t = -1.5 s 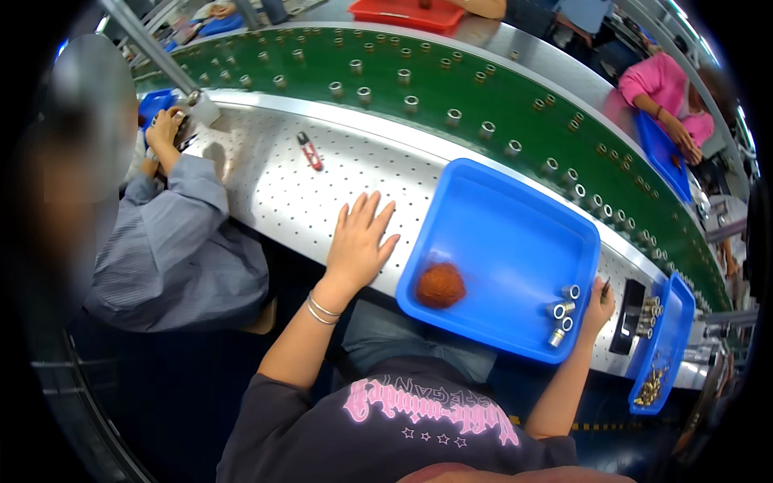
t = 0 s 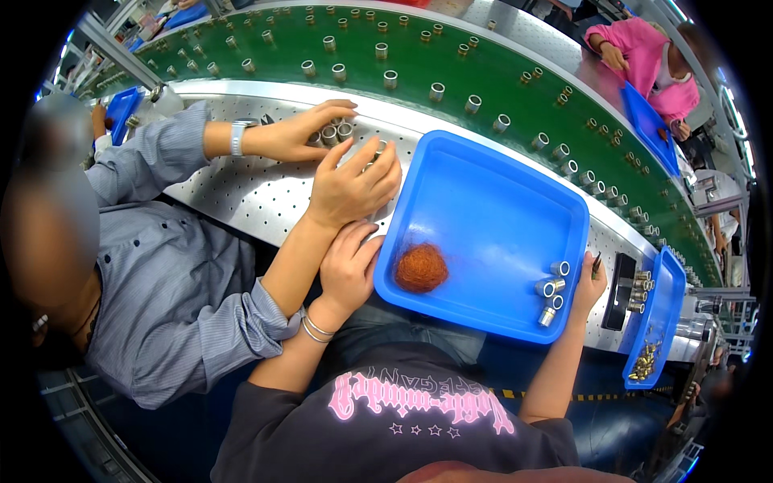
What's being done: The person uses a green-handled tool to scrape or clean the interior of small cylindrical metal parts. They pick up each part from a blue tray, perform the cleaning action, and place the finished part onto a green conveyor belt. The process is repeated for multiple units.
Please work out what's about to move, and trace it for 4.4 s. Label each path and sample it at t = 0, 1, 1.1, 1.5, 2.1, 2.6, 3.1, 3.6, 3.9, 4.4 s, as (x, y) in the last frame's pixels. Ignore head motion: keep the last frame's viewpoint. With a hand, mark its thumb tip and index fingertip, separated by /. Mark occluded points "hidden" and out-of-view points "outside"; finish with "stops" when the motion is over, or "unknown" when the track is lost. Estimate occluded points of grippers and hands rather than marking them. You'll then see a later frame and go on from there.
green-handled snips: (597, 266) (596, 265) (596, 266) (601, 262) (532, 154) (602, 246) (585, 245) (604, 218) (636, 149) (632, 147)
left hand: (379, 249)/(381, 238) (367, 173)/(364, 146) (388, 167)/(386, 142) (400, 165)/(395, 143) (400, 174)/(398, 155) (392, 171)/(394, 149) (375, 163)/(384, 144) (366, 165)/(373, 144) (368, 167)/(370, 146) (373, 167)/(370, 149)
right hand: (591, 253)/(582, 268) (591, 252)/(583, 267) (591, 252)/(583, 268) (595, 248)/(592, 257) (523, 153)/(533, 159) (594, 229)/(583, 245) (580, 229)/(572, 243) (599, 210)/(602, 205) (634, 153)/(636, 150) (635, 150)/(635, 147)

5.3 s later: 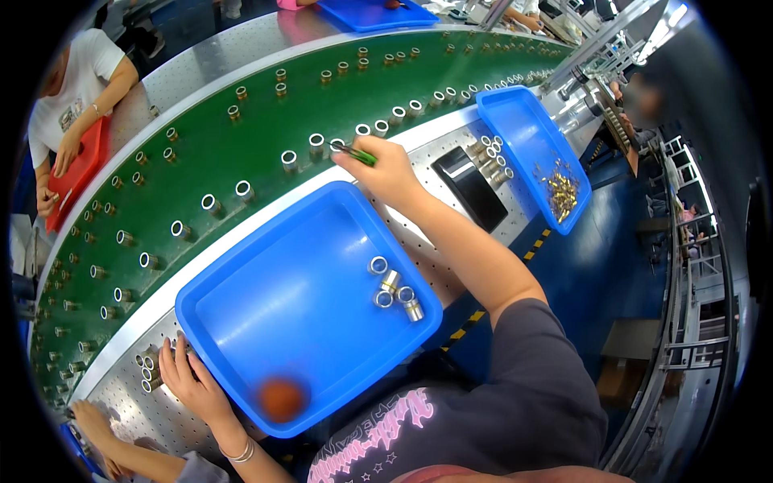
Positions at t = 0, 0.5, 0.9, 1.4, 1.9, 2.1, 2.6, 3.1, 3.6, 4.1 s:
green-handled snips: (355, 153) (377, 198) (375, 203) (372, 203) (372, 200) (369, 200) (371, 198) (374, 200) (379, 192) (395, 186)
right hand: (338, 159)/(358, 165) (362, 201)/(378, 213) (359, 205)/(377, 215) (358, 205)/(377, 216) (357, 204)/(377, 214) (356, 203)/(376, 214) (358, 201)/(378, 212) (358, 202)/(376, 212) (363, 198)/(371, 207) (374, 189)/(377, 190)

